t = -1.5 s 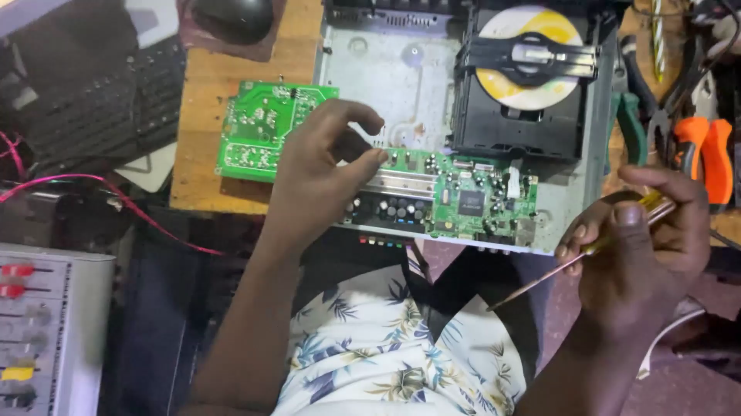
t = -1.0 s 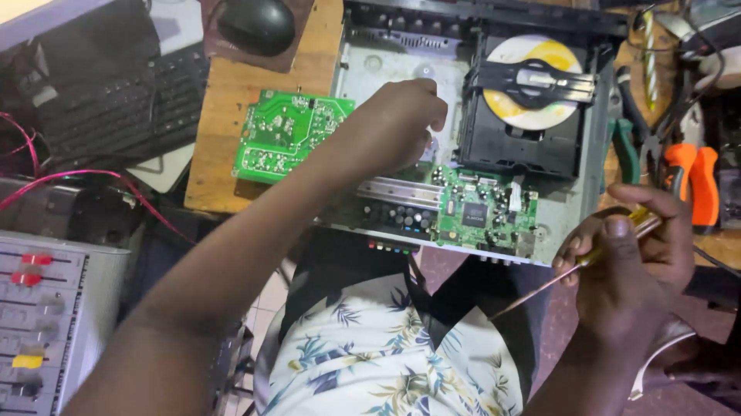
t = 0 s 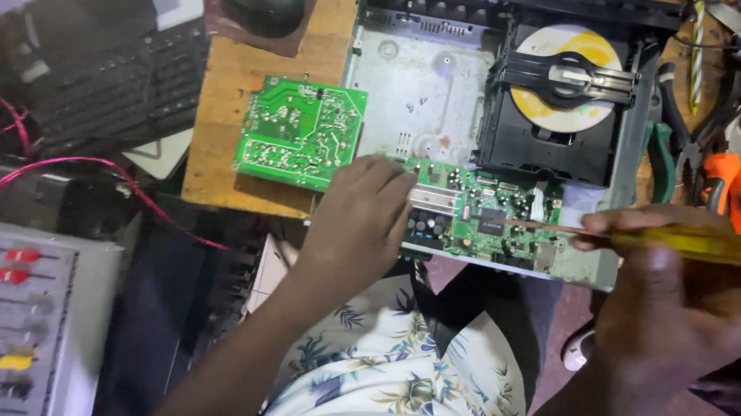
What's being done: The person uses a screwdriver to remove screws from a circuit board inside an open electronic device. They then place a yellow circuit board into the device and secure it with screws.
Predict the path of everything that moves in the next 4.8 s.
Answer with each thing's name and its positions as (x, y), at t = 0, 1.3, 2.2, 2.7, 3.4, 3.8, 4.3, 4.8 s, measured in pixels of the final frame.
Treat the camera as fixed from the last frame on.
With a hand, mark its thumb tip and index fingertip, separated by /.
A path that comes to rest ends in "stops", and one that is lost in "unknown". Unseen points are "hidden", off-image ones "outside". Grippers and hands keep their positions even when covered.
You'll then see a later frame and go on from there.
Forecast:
yellow-handled screwdriver: (625, 239) (514, 202) (464, 173) (436, 200) (390, 199) (384, 189) (381, 175) (377, 164)
left hand: (408, 203)/(416, 183) (407, 201)/(414, 169) (376, 237)/(393, 233) (380, 224)/(382, 244) (368, 204)/(378, 185) (376, 190)/(381, 170) (367, 195)/(382, 175) (373, 174)/(382, 178)
right hand: (654, 236)/(628, 224) (509, 202)/(529, 179) (456, 181)/(501, 124) (426, 200)/(414, 191) (368, 203)/(372, 181) (381, 208)/(359, 169) (370, 181)/(365, 151) (390, 178)/(357, 150)

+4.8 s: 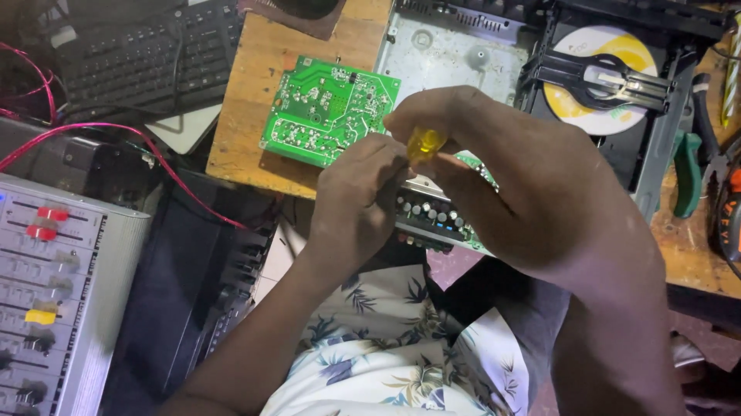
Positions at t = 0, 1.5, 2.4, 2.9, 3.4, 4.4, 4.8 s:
yellow-handled screwdriver: (424, 144) (491, 168) (413, 176) (403, 156) (402, 173) (650, 269) (663, 273)
left hand: (404, 160)/(413, 165) (359, 167)/(391, 147) (393, 192)/(410, 178) (424, 161)/(435, 139) (412, 182)/(414, 172) (551, 229)/(558, 228) (537, 201)/(567, 220)
right hand: (434, 160)/(407, 129) (470, 187)/(457, 157) (383, 156)/(398, 164) (365, 185)/(373, 96) (385, 172)/(405, 146) (613, 261)/(636, 236) (648, 259)/(644, 243)

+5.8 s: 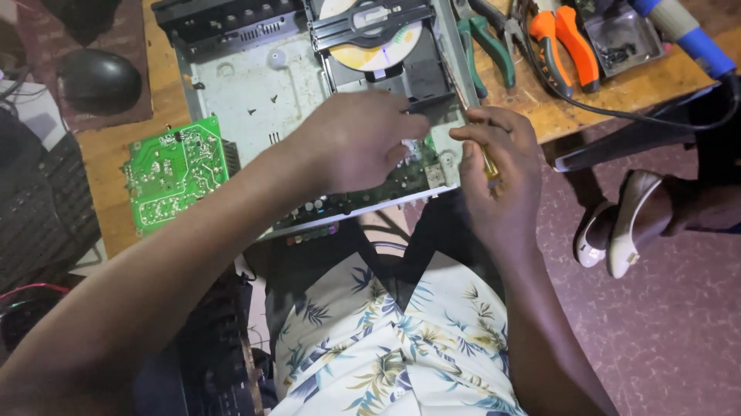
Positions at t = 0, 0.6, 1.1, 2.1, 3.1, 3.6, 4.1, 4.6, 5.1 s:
left hand: (396, 143)/(410, 141) (393, 138)/(408, 140) (397, 136)/(386, 148) (404, 143)/(409, 149) (427, 155)/(399, 163) (382, 149)/(397, 143) (405, 133)/(420, 128) (399, 150)/(415, 147) (400, 144)/(406, 146)

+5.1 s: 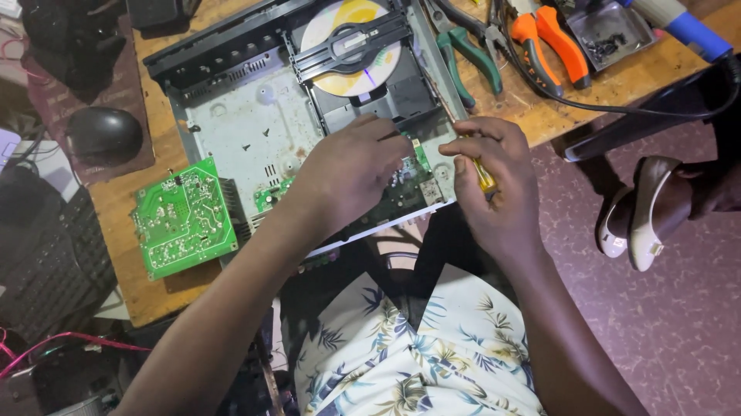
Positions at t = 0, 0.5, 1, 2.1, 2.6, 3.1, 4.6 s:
left hand: (392, 163)/(398, 164) (389, 164)/(404, 163) (395, 164)/(398, 163) (402, 157)/(408, 162) (398, 159)/(402, 165) (401, 164)/(401, 161) (407, 167)/(402, 161)

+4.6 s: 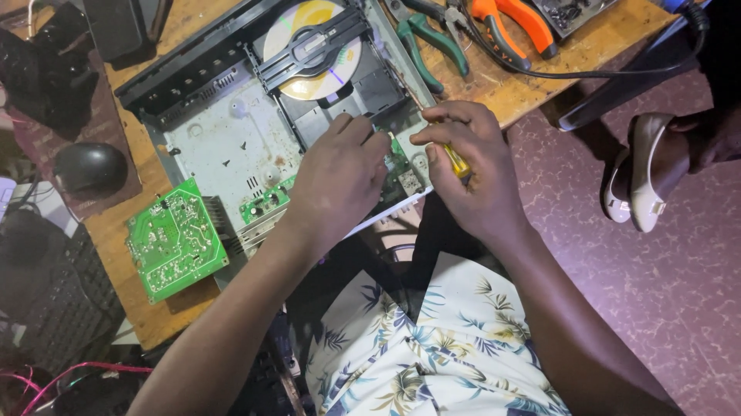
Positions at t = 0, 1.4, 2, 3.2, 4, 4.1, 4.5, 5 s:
left hand: (381, 162)/(375, 157) (369, 158)/(368, 153) (372, 153)/(374, 156) (347, 153)/(389, 153) (368, 153)/(363, 164) (371, 155)/(363, 166) (369, 152)/(364, 164) (375, 143)/(367, 160)

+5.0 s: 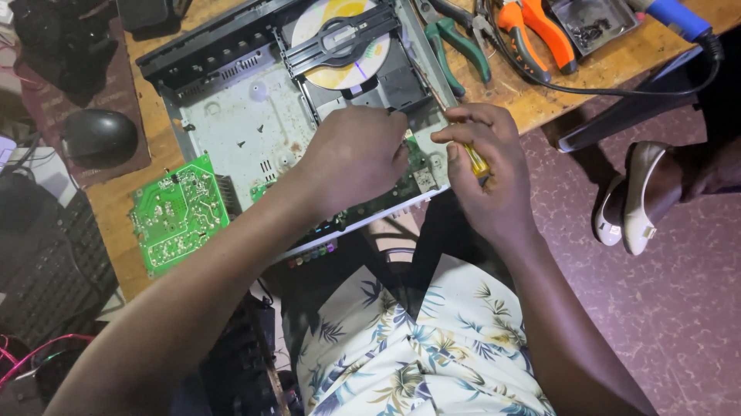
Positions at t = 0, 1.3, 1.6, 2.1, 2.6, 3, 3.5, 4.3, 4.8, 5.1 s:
left hand: (397, 136)/(385, 153) (352, 152)/(373, 150) (363, 158)/(371, 157) (394, 147)/(401, 141) (399, 151)/(400, 140) (398, 159)/(389, 150) (393, 151)/(395, 144) (386, 158)/(385, 147) (383, 151)/(392, 144) (378, 162)/(393, 148)

